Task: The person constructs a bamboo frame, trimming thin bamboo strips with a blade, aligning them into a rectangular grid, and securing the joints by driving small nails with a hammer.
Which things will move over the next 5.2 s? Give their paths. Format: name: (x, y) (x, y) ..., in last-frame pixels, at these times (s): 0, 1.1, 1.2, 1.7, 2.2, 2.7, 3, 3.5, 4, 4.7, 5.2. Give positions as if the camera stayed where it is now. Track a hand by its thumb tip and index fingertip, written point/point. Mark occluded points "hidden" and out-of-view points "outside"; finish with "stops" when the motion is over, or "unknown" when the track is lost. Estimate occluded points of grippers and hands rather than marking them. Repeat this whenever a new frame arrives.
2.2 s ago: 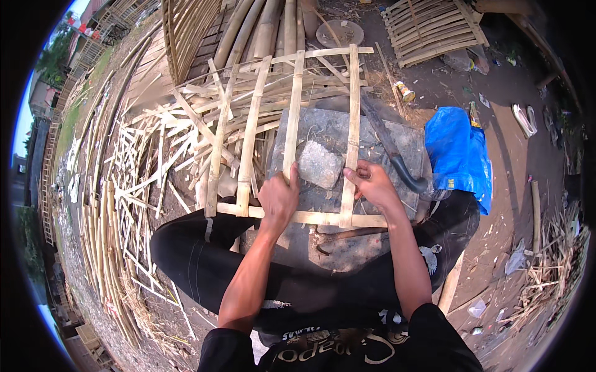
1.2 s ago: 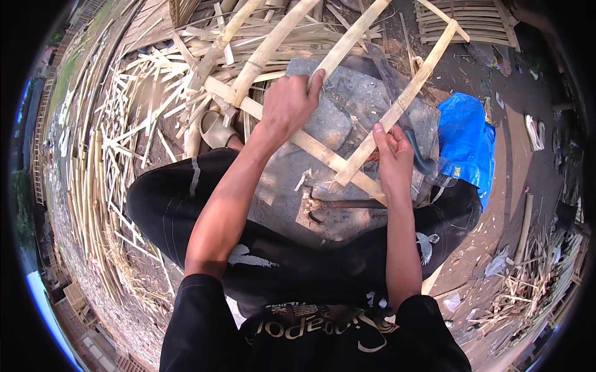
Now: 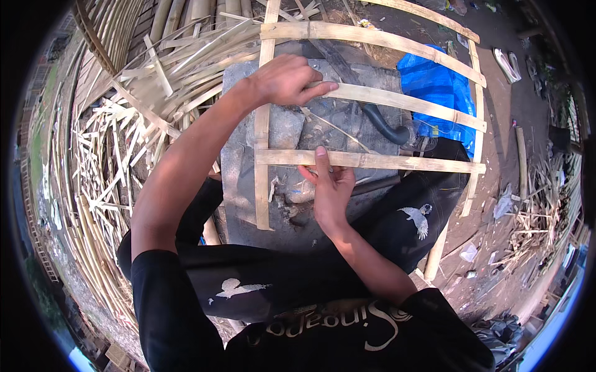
left hand: (332, 88)/(303, 91) (343, 91)/(316, 86) (342, 91)/(314, 86) (271, 93)/(244, 95) (283, 107)/(261, 101) (290, 102)/(264, 99) (291, 105)/(265, 101) (287, 104)/(264, 104) (287, 106)/(265, 104) stops
right hand: (320, 151)/(320, 149) (323, 150)/(320, 150) (321, 150)/(318, 151) (316, 147)/(302, 153) (311, 168)/(303, 174) (379, 170)/(381, 157) (408, 153)/(421, 139) (409, 166)/(409, 168) (412, 187)/(419, 168) (415, 158)/(411, 154) (409, 154)/(413, 153)

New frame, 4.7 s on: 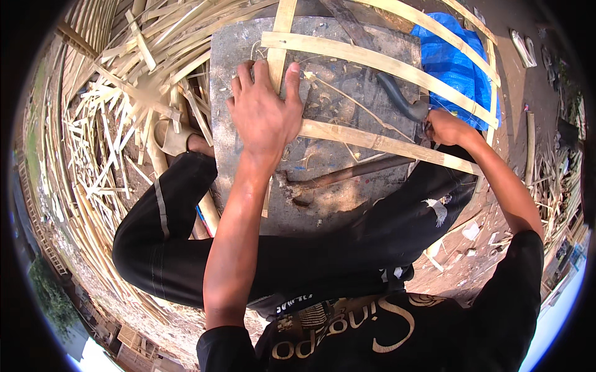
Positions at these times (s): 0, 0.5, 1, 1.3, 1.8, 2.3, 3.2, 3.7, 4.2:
right hand: (429, 132)/(424, 127) (423, 128)/(427, 126) (420, 131)/(425, 126) (418, 126)/(417, 119) (426, 129)/(423, 125) (434, 133)/(428, 129) (435, 131)/(423, 127) (435, 133)/(427, 129) (404, 120)/(403, 113)

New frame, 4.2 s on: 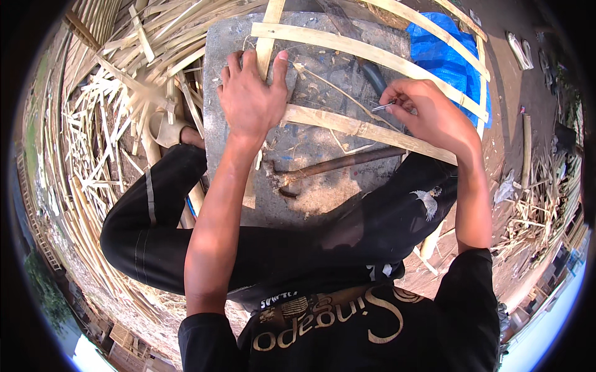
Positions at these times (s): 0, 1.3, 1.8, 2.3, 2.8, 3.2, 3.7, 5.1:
small metal nail: (381, 108) (345, 88) (338, 91) (348, 92) hidden hidden hidden (372, 77)
left hand: (285, 58)/(255, 56) (277, 57)/(254, 57) (273, 54)/(250, 54) (278, 56)/(255, 57) (215, 67)/(244, 57) (228, 78)/(218, 85) (245, 96)/(251, 136) (243, 89)/(260, 130)
right hand: (393, 110)/(393, 104) (349, 93)/(349, 86) (344, 94)/(344, 88) (352, 92)/(354, 90) (366, 100)/(370, 98) (365, 96)/(370, 95) (370, 97)/(375, 97) (375, 87)/(379, 87)

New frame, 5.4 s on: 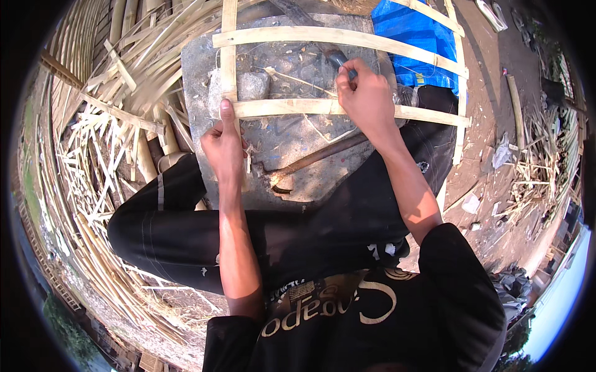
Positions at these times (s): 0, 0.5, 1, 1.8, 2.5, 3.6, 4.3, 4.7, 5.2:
bamboo slat grid frame: (346, 37) (342, 38) (347, 39) (351, 39) (354, 39) (318, 38) (303, 37) (300, 37) (293, 45)
small metal nail: (339, 63) (340, 64) (337, 65) (335, 63) (332, 60) (241, 95) (237, 99) stops
left hand: (224, 101)/(241, 135) (219, 104)/(242, 130) (224, 102)/(240, 132) (225, 102)/(238, 134) (224, 99)/(239, 137) (237, 94)/(250, 135) (227, 101)/(254, 132) (232, 99)/(256, 130) (234, 103)/(224, 105)
right hand: (341, 75)/(346, 72) (342, 74)/(347, 71) (339, 74)/(344, 74) (338, 74)/(342, 72) (337, 70)/(343, 68) (251, 98)/(249, 92) (247, 100)/(245, 94) stops

